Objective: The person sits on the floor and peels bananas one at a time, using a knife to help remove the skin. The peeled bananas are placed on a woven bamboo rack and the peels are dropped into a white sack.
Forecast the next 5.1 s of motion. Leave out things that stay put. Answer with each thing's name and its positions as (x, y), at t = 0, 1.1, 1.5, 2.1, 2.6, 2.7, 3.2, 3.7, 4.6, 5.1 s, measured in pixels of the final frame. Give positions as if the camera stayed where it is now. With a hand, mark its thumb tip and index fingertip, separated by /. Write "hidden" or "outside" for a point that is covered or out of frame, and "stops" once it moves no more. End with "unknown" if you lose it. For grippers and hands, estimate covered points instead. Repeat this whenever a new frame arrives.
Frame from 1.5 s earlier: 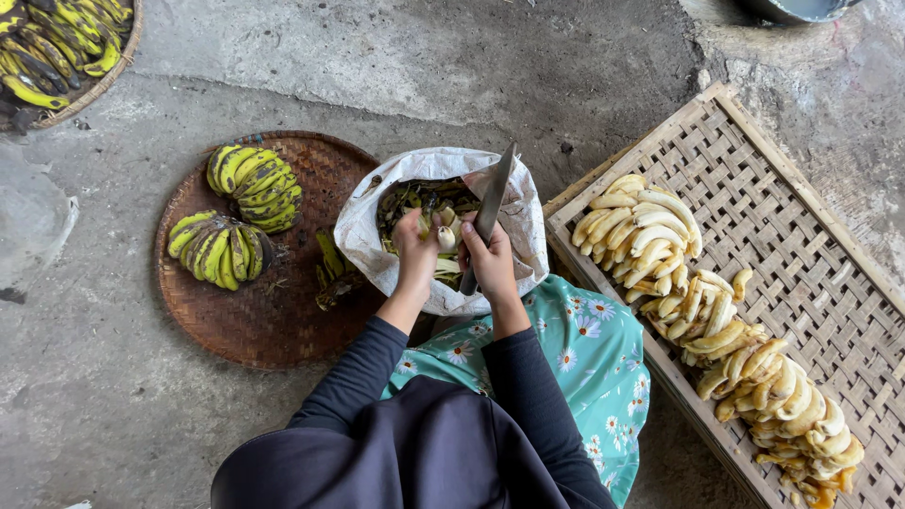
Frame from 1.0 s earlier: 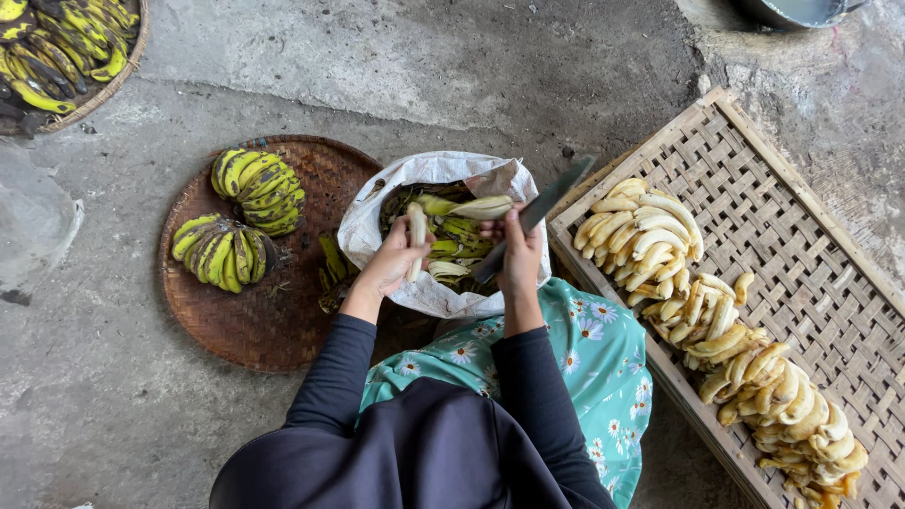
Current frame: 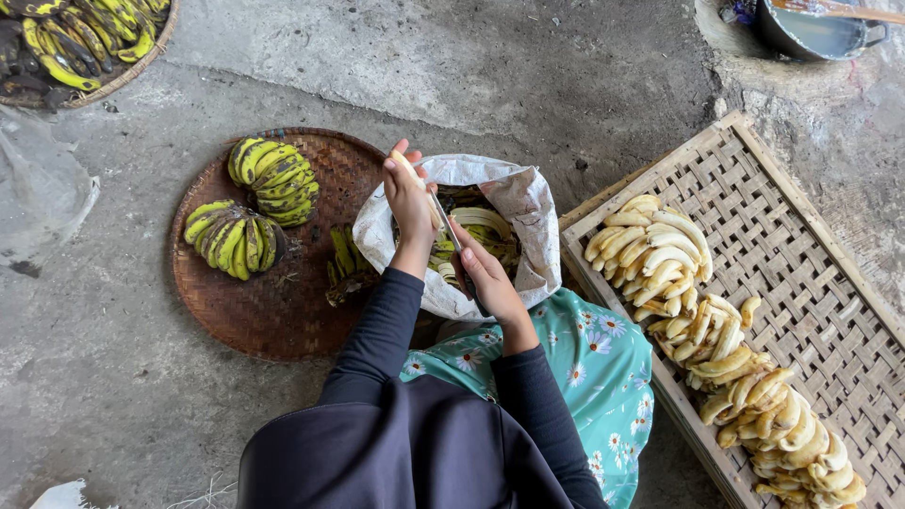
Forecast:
kitchen knife with dark handle: (451, 235) (456, 231) (462, 233) (475, 227) (485, 222) (480, 224) (451, 233) (455, 212) (489, 245) (485, 246)
small banana: (416, 187) (440, 200) (454, 212) (459, 227) (439, 199) (506, 184) (677, 239) (677, 224) stops
left hand: (386, 161)/(406, 142) (409, 164)/(432, 159) (426, 176)/(448, 172) (438, 192)/(465, 181) (446, 185)/(429, 164) (521, 178)/(511, 138) (701, 236)/(717, 222) (700, 250)/(747, 210) (370, 271)/(334, 252) (367, 283)/(357, 247)
right hand: (463, 252)/(451, 222) (462, 248)/(456, 218) (467, 244)/(462, 214) (466, 238)/(466, 206) (477, 234)/(509, 207) (472, 227)/(491, 201) (446, 242)/(459, 220) (453, 239)/(473, 207) (488, 246)/(492, 233) (484, 248)/(487, 235)

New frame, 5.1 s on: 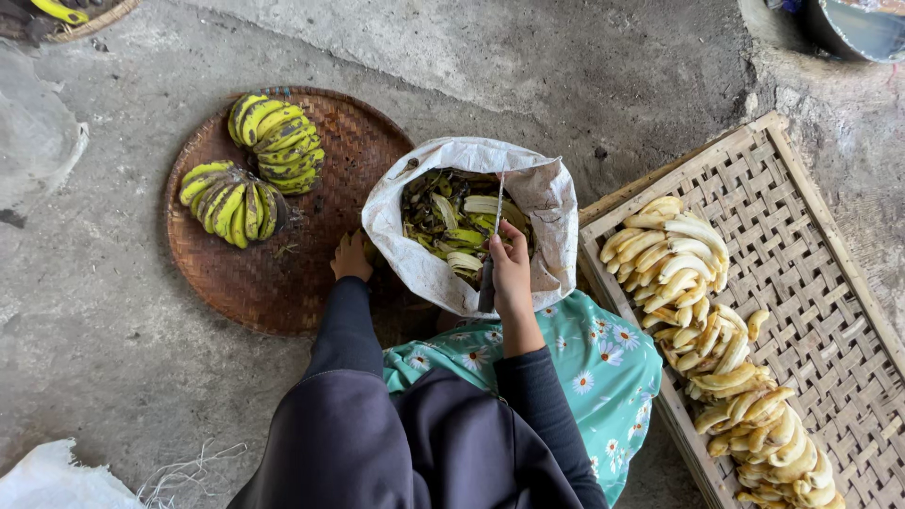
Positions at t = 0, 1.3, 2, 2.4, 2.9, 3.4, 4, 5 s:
kitchen knife with dark handle: (495, 233) (495, 226) (486, 218) (492, 214) (506, 224) (502, 225) (508, 213) (522, 215)
small banana: (359, 246) (294, 176) (457, 199) (465, 205) (468, 205) (378, 131) (454, 189) (482, 224)
left hand: (369, 259)/(361, 221) (304, 173)/(284, 164) (462, 203)/(474, 180) (471, 216)/(480, 192) (472, 213)/(483, 197) (361, 128)/(343, 109) (468, 192)/(442, 169) (480, 217)/(493, 213)
right hand: (494, 236)/(498, 222) (492, 226)/(498, 210) (483, 235)/(510, 195) (491, 229)/(511, 202) (525, 212)/(490, 225) (516, 209)/(489, 230) (490, 223)/(493, 217) (507, 217)/(495, 221)

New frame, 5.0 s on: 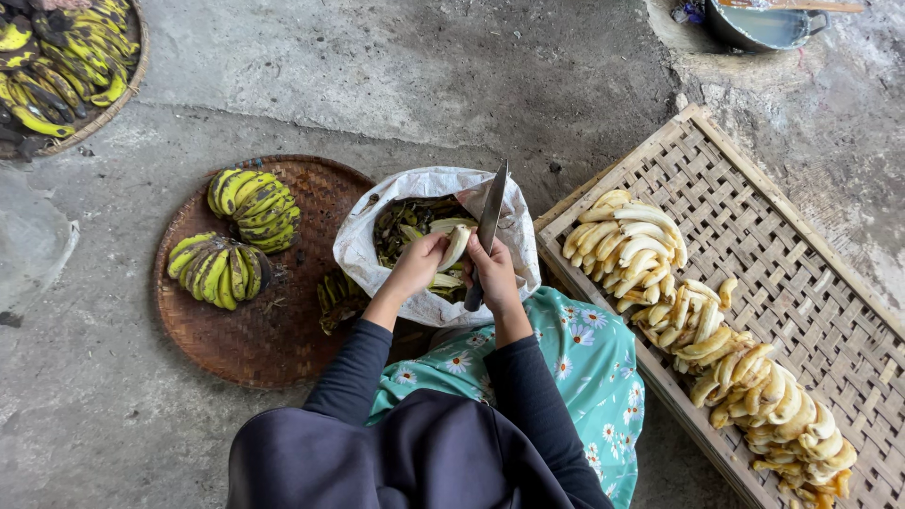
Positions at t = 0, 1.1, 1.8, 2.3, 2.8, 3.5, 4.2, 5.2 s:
kitchen knife with dark handle: (486, 230) (498, 228) (506, 227) (486, 228) (479, 233) (472, 233) (430, 246) (435, 249)
small banana: (452, 246) (414, 242) (425, 244) (421, 248) (440, 256) (353, 214) (396, 203) (419, 216)
left hand: (450, 241)/(461, 235) (406, 207)/(424, 208) (419, 215)/(443, 218) (416, 216)/(438, 225) (400, 215)/(449, 217) (318, 194)/(326, 181) (353, 178)/(373, 160) (382, 186)/(406, 181)
right hand: (473, 235)/(463, 241) (478, 233)/(474, 227) (481, 232)/(487, 230) (462, 240)/(471, 230) (454, 246)/(459, 231) (455, 253)/(462, 244) (439, 260)/(431, 231) (442, 256)/(434, 228)

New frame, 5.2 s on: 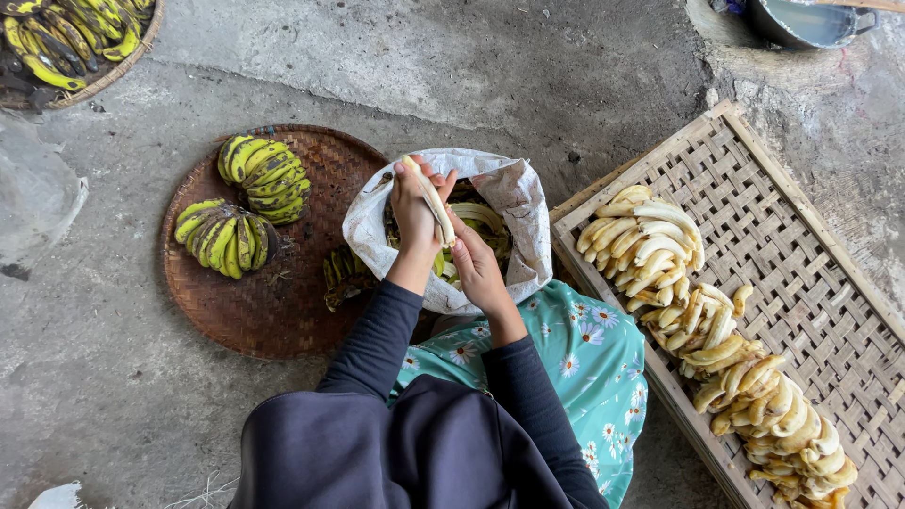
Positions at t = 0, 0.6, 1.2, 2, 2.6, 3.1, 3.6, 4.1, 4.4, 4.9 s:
kitchen knife with dark handle: (445, 233) (466, 232) (483, 230) (451, 241) (465, 241) (472, 248) (462, 254) (454, 253) (454, 248) (469, 219)
small banana: (431, 198) (447, 227) (420, 196) (659, 225) (672, 215) stops
small banana: hidden hidden hidden hidden hidden hidden hidden hidden (325, 279) (310, 191)
left hand: (396, 164)/(421, 161) (422, 188)/(444, 191) (429, 186)/(402, 163) (668, 238)/(701, 226) (330, 124)/(326, 89) (362, 254)/(341, 255) (423, 242)/(399, 246) (390, 220)/(379, 242) (303, 254)/(339, 253) (336, 189)/(317, 174)
right hand: (453, 241)/(447, 211) (453, 235)/(451, 206) (482, 226)/(492, 211) (461, 212)/(448, 208) (477, 226)/(448, 225) (482, 240)/(458, 240) (469, 245)/(449, 249) (460, 247)/(441, 249) (460, 243)/(442, 245) (470, 227)/(463, 206)

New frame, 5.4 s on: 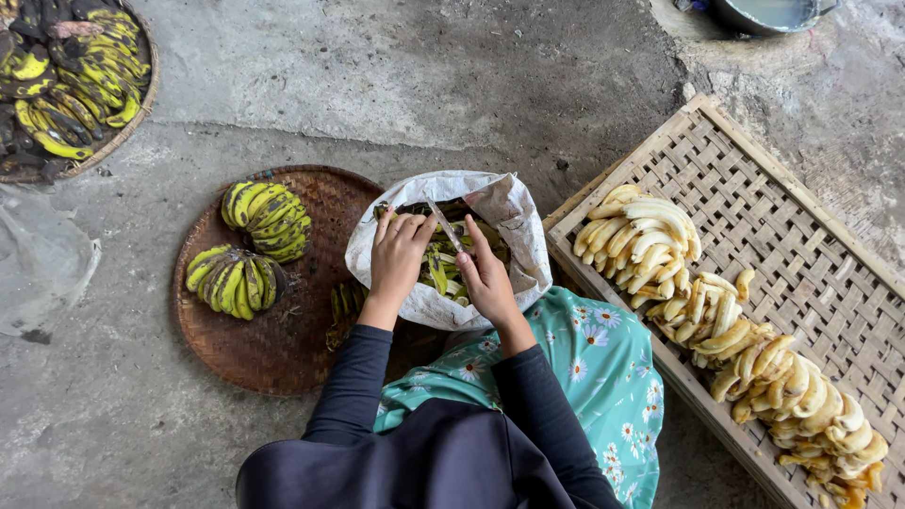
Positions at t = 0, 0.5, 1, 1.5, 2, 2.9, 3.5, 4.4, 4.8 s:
kitchen knife with dark handle: (452, 238) (476, 230) (485, 235) (504, 222) (500, 231) (497, 219) (540, 231) (527, 220) (493, 224)
small banana: (404, 222) (418, 234) (382, 205) (465, 242) (438, 237) (458, 257) (399, 227) (443, 237) (462, 251)
left hand: (420, 237)/(431, 217) (436, 249)/(450, 235) (379, 217)/(372, 189) (475, 256)/(468, 228) (429, 230)/(443, 223) (471, 263)/(473, 241) (355, 226)/(371, 209) (435, 225)/(448, 217) (444, 231)/(445, 226)
right hand: (460, 257)/(471, 219) (485, 240)/(473, 248) (496, 228)/(478, 249) (491, 231)/(483, 228) (479, 236)/(480, 237) (478, 237)/(477, 237) (520, 229)/(517, 229) (492, 231)/(503, 224) (463, 247)/(470, 228)

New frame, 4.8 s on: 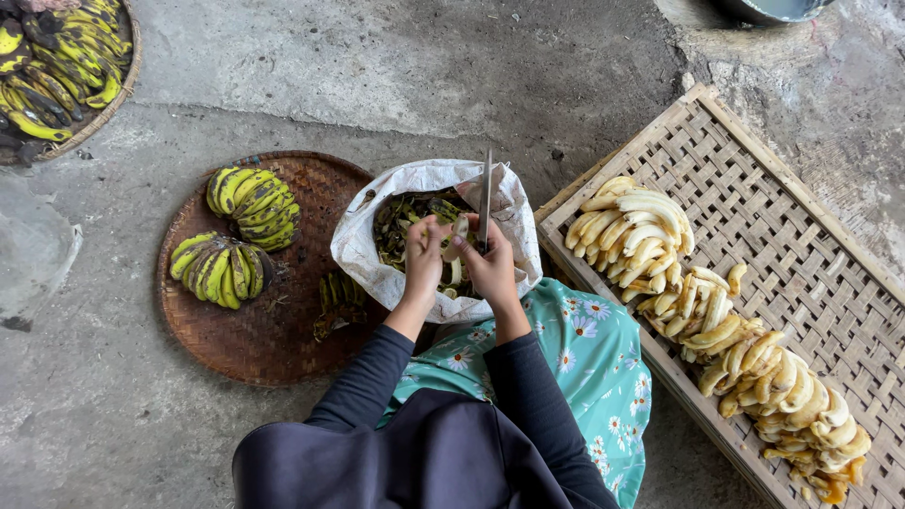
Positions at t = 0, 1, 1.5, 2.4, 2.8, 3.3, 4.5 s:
kitchen knife with dark handle: (485, 215) (433, 229) (441, 231) (450, 215) (454, 209) (452, 215) (480, 223)
small banana: (452, 242) (395, 183) (422, 202) (436, 233) (416, 229) (648, 195) (666, 200)
left hand: (434, 221)/(436, 216) (362, 166)/(383, 151) (387, 173)/(411, 163) (409, 198)/(438, 180) (422, 202)/(427, 192) (659, 203)/(664, 199) (293, 205)/(275, 190)
right hand: (453, 237)/(461, 219) (449, 250)/(437, 221) (447, 248)/(442, 214) (443, 243)/(440, 211) (458, 241)/(476, 201) (446, 230)/(472, 208) (460, 237)/(464, 227)

